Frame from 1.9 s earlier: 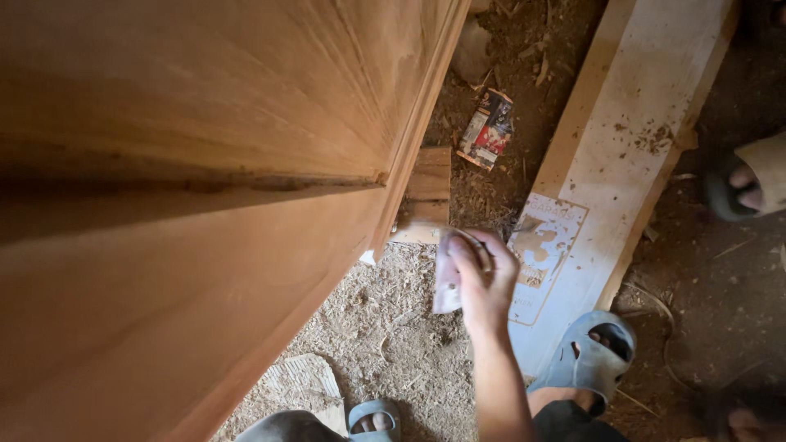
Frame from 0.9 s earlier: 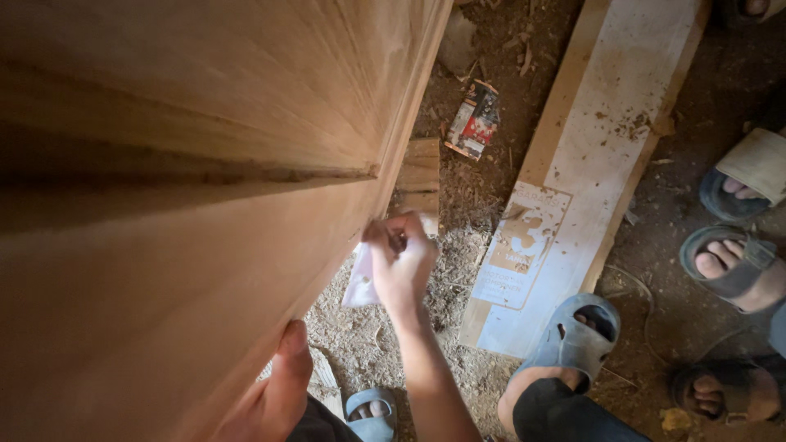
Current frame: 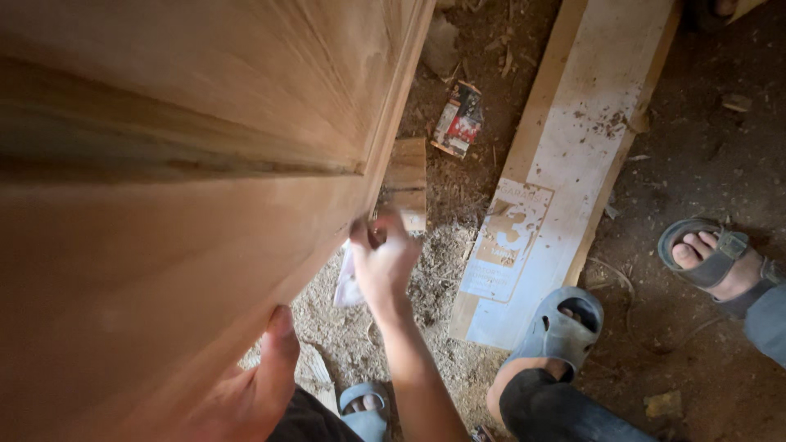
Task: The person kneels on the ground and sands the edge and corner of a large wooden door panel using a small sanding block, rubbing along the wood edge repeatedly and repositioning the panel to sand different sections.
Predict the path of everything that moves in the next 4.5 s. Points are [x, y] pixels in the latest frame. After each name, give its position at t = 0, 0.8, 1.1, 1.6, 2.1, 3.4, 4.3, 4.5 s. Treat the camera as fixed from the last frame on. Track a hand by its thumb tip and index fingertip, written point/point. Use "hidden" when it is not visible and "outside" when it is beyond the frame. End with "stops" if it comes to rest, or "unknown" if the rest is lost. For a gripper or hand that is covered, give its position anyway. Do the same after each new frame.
left hand: [283, 324]/[260, 277] [292, 329]/[275, 299] [279, 327]/[283, 313] [274, 322]/[285, 315] [280, 323]/[294, 320] [217, 296]/[248, 289] [276, 347]/[258, 352] [265, 345]/[258, 357]

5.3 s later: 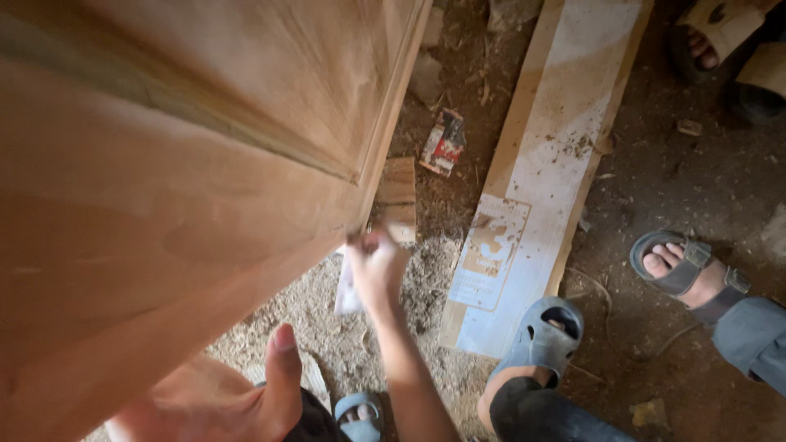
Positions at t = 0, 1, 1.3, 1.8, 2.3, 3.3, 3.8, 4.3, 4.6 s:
folded piece of sandpaper: [348, 282] [425, 334] [399, 347] [375, 316] [363, 281] [352, 261] stops
left hand: [252, 340]/[232, 339] [402, 339]/[405, 301] [386, 336]/[389, 317] [338, 333]/[335, 335] [323, 320]/[329, 310] [302, 278]/[290, 270] [300, 272]/[286, 261] stops
right hand: [355, 234]/[357, 240] [415, 292]/[401, 291] [410, 358]/[378, 300] [382, 264]/[384, 264] [373, 253]/[373, 235] [355, 226]/[361, 232] [351, 225]/[357, 231] stops

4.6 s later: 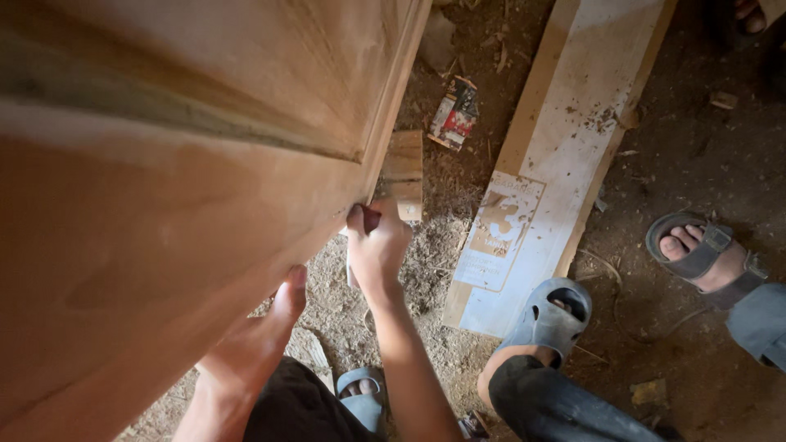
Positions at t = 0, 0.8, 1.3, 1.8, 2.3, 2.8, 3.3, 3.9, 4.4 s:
folded piece of sandpaper: [355, 248] [357, 253] [354, 265] [352, 266] [358, 255] [352, 270] [349, 274] [352, 274] [353, 263]

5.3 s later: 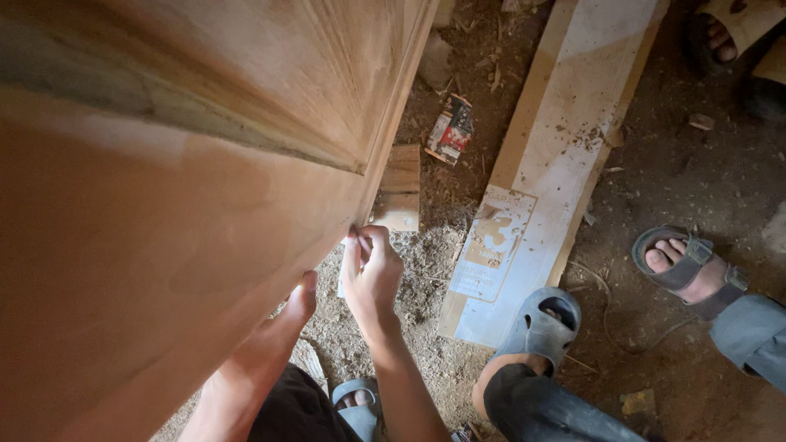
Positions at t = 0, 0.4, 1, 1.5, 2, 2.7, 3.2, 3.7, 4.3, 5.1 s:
right hand: [351, 235]/[359, 236] [354, 225]/[355, 227] [357, 229]/[359, 234] [351, 235]/[358, 242] [350, 234]/[355, 239] [356, 224]/[359, 224] stops

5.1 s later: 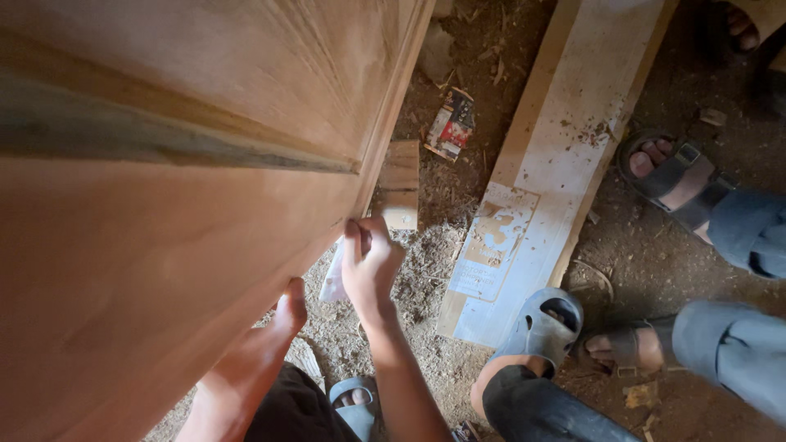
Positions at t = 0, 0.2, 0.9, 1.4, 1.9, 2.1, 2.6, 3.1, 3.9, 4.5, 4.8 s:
folded piece of sandpaper: [334, 270] [336, 269] [332, 278] [334, 267] [335, 272] [333, 278] [336, 267] [379, 257] [457, 252] [396, 236] [363, 267]
right hand: [352, 224]/[353, 230] [353, 222]/[352, 229] [350, 224]/[351, 229] [351, 225]/[352, 230] [351, 224]/[352, 230] [350, 223]/[350, 225] [350, 225]/[351, 228] [393, 212]/[392, 216] [470, 221]/[466, 225] [377, 230]/[382, 194] [338, 259]/[354, 203]

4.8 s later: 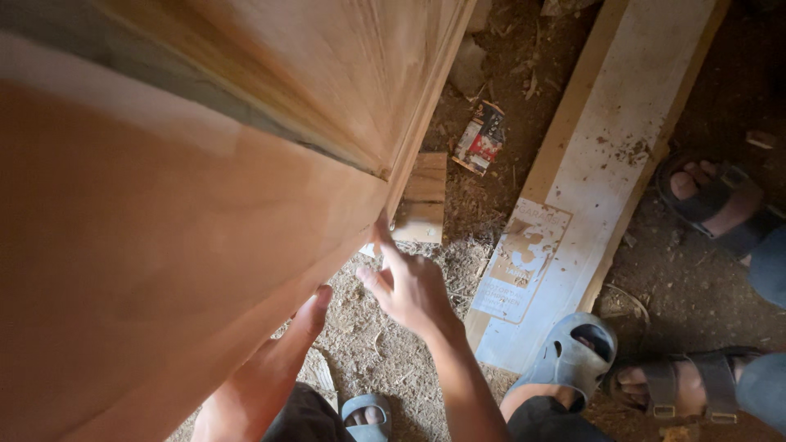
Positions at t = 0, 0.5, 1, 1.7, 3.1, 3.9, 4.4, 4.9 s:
folded piece of sandpaper: [387, 280] [399, 278] [394, 297] [446, 292] [376, 274] [366, 271] stops
left hand: [326, 302]/[308, 282] [323, 299]/[306, 278] [318, 299]/[302, 278] [348, 307]/[330, 283] [344, 263]/[328, 249] [345, 254]/[333, 246] stops
right hand: [362, 270]/[381, 214] [371, 269]/[376, 234] [372, 293]/[374, 296] [437, 278]/[434, 265] [367, 249]/[373, 234] [378, 241]/[374, 231] stops

